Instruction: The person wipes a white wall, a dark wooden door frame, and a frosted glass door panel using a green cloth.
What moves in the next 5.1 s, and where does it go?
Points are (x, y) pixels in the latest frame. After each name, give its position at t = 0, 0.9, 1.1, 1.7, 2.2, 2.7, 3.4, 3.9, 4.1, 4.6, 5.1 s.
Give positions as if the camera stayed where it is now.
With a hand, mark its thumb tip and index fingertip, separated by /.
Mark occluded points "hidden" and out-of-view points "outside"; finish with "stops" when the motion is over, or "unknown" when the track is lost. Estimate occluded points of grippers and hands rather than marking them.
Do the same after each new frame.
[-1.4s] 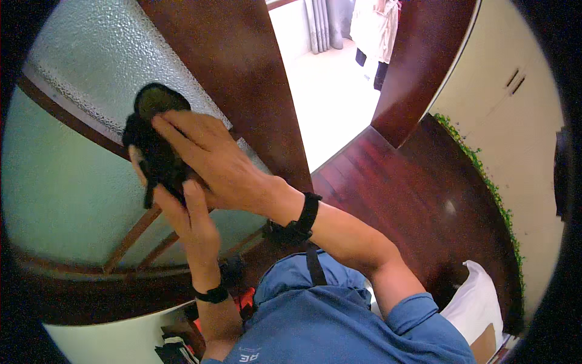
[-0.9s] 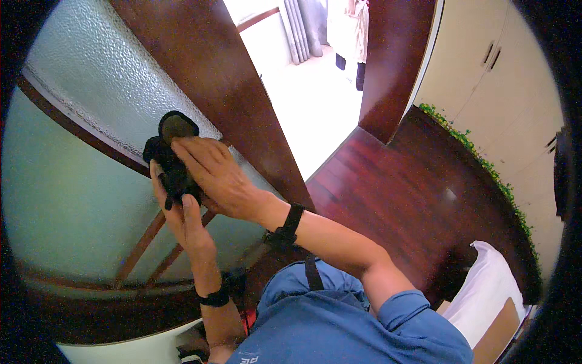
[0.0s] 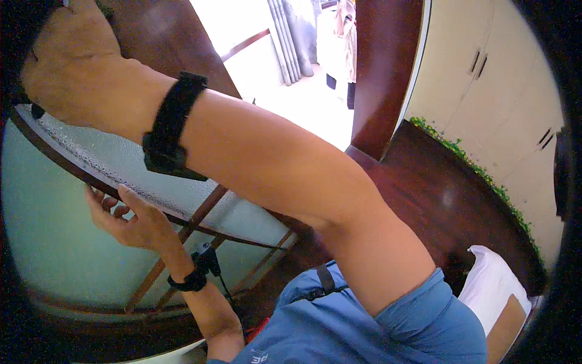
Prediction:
green cloth with black trim: (33, 106) (154, 160) (175, 179) (77, 125) (56, 91) (140, 160) (106, 148) (177, 201) (192, 203) (191, 62) (134, 71)
left hand: (117, 184)/(86, 188) (198, 204)/(170, 199) (216, 213)/(199, 210) (189, 217)/(160, 201) (184, 211)/(162, 196) (180, 200)/(166, 187) (157, 215)/(146, 201) (193, 229)/(192, 225) (205, 228)/(204, 223) (231, 153)/(214, 135) (204, 168)/(191, 152)

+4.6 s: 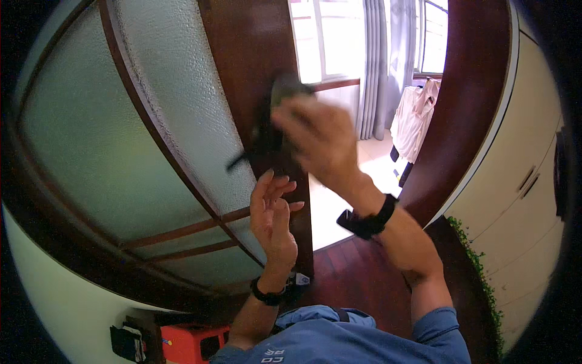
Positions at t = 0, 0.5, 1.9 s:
green cloth with black trim: (280, 111) (232, 96) (275, 175)
left hand: (279, 199)/(273, 175) (253, 197)/(248, 177) (282, 198)/(236, 203)
right hand: (295, 135)/(279, 116) (246, 122)/(217, 99) (306, 204)/(291, 169)

